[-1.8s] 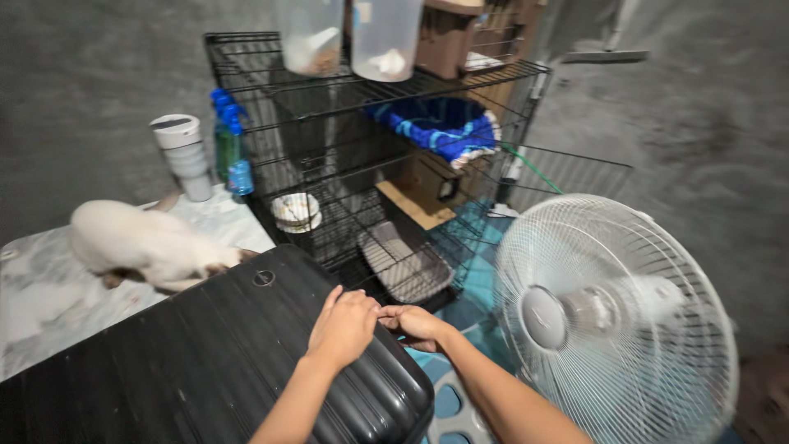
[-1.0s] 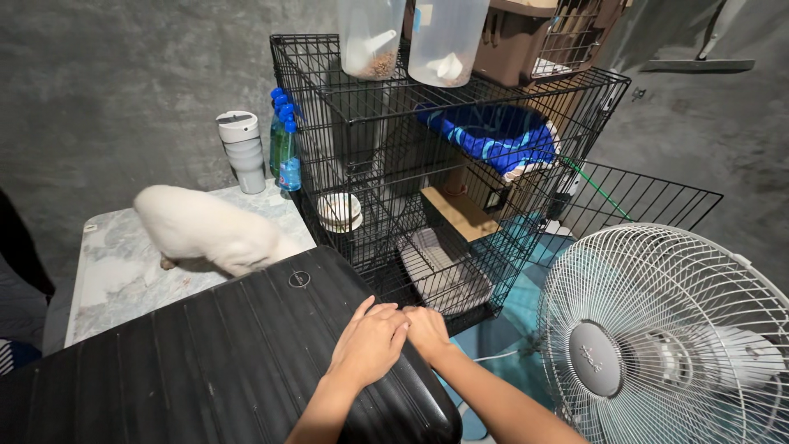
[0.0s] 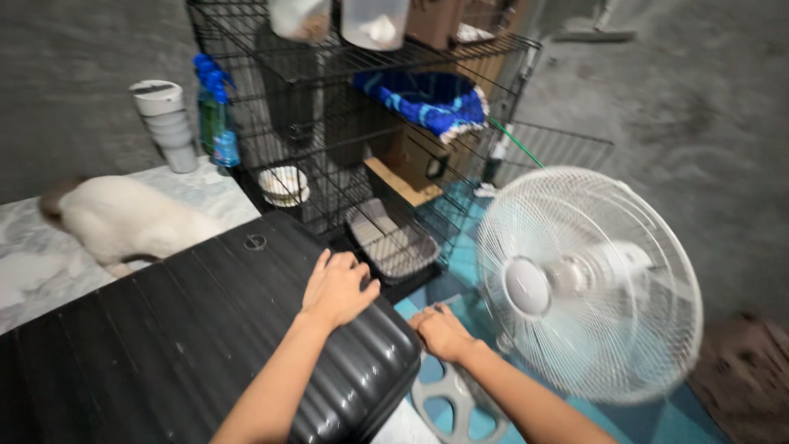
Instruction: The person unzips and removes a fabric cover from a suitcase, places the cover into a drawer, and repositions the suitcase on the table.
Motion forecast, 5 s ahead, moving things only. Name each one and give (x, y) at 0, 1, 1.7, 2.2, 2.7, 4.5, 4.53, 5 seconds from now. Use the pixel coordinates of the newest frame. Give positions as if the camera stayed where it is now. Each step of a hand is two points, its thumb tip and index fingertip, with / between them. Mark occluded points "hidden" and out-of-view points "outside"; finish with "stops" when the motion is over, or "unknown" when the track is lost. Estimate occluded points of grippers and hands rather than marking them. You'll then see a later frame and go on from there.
black hard-shell suitcase: (203, 352) (178, 364) (151, 420) (144, 433) outside (110, 406) (112, 409) (118, 430)
left hand: (377, 287)/(365, 280) (355, 419)/(341, 318) outside outside outside outside outside outside
right hand: (417, 337)/(407, 331) (423, 406)/(418, 399) outside outside outside outside outside outside

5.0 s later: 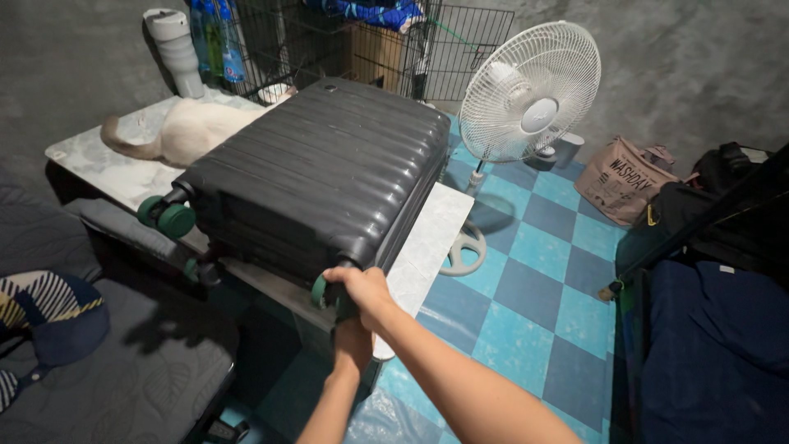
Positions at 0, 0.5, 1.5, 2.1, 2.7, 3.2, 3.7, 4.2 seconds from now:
black hard-shell suitcase: (320, 183) (319, 178) (328, 177) (319, 177) (322, 175) (319, 179) (303, 177) (292, 171)
left hand: (370, 318)/(368, 313) (289, 278)/(278, 289) (194, 255)/(183, 265) (177, 239)/(175, 229) (204, 167)/(206, 166) (289, 197)/(285, 180) (290, 180)/(278, 159) (305, 147)/(300, 131)
right hand: (330, 272)/(339, 285) (343, 271)/(353, 285) (302, 222)/(294, 186) (316, 221)/(310, 188) (363, 202)/(393, 198) (389, 213)/(402, 241) (392, 174)/(399, 211) (361, 141)/(369, 173)

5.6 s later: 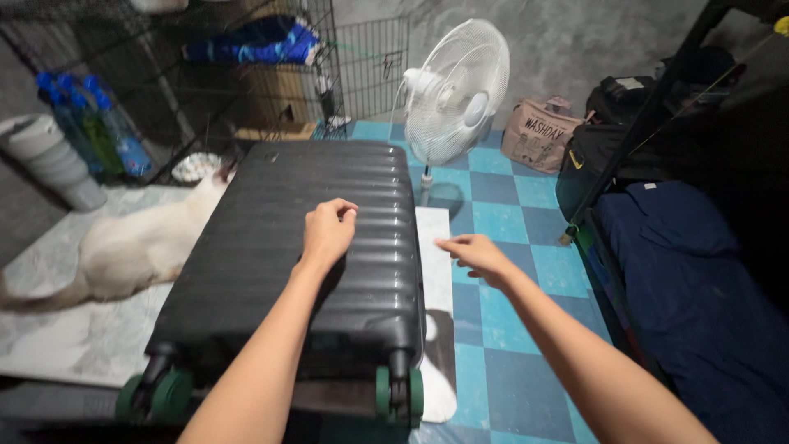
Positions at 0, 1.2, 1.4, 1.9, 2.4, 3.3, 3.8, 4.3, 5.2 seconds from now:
black hard-shell suitcase: (302, 259) (298, 232) (296, 225) (300, 237) (298, 237) (296, 227) (294, 226) (293, 230) (290, 220)
left hand: (351, 210)/(353, 206) (368, 142)/(367, 141) (373, 149)/(372, 151) (370, 151)/(365, 158) (369, 153)/(363, 158) (338, 158)/(335, 165) (321, 156)/(315, 166) (326, 158)/(320, 165) (323, 166)/(316, 173)
right hand: (436, 243)/(446, 251) (406, 161)/(402, 166) (394, 167)/(387, 170) (386, 188)/(378, 188) (374, 187)/(366, 189) (332, 186)/(327, 190) (339, 189)/(331, 192) (344, 194)/(339, 198) (344, 190)/(340, 194)

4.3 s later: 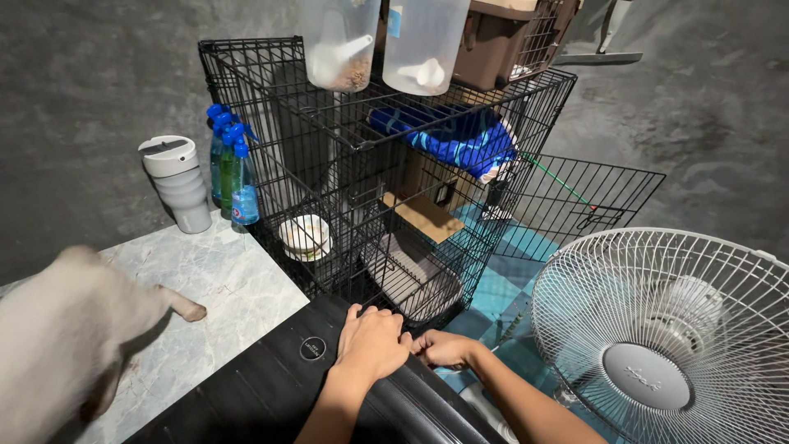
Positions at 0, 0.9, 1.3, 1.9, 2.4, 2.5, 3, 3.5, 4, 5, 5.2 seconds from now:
black hard-shell suitcase: (314, 395) (304, 402) (306, 408) (298, 418) (283, 413) (280, 414) (275, 411) (274, 421) outside outside (281, 438)
left hand: (405, 333)/(394, 335) (393, 345)/(379, 347) (363, 332)/(312, 313) (371, 340)/(336, 325) (434, 400)/(411, 397) (432, 399)/(409, 395) (442, 389)/(421, 378) (446, 390)/(422, 374) (367, 323)/(333, 290) (387, 327)/(343, 308) (387, 328)/(347, 310)
right hand: (419, 365)/(408, 367) (415, 374)/(408, 374) (412, 372)/(410, 372) (407, 382)/(404, 378) (417, 379)/(412, 369) (409, 375)/(405, 366) (407, 368)/(403, 363) (410, 363)/(397, 358) (402, 361)/(394, 356) (382, 323)/(366, 312) (380, 325)/(365, 315)

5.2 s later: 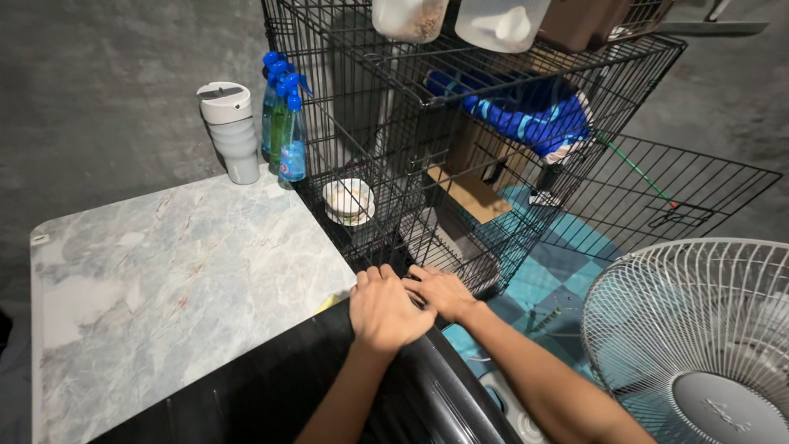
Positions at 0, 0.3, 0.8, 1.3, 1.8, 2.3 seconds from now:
black hard-shell suitcase: (314, 395) (300, 407) outside outside outside outside
left hand: (431, 306)/(391, 282) (427, 302)/(400, 278) (436, 393)/(411, 336) outside outside outside
right hand: (419, 300)/(404, 288) (435, 301)/(436, 280) (501, 379)/(498, 374) outside outside outside

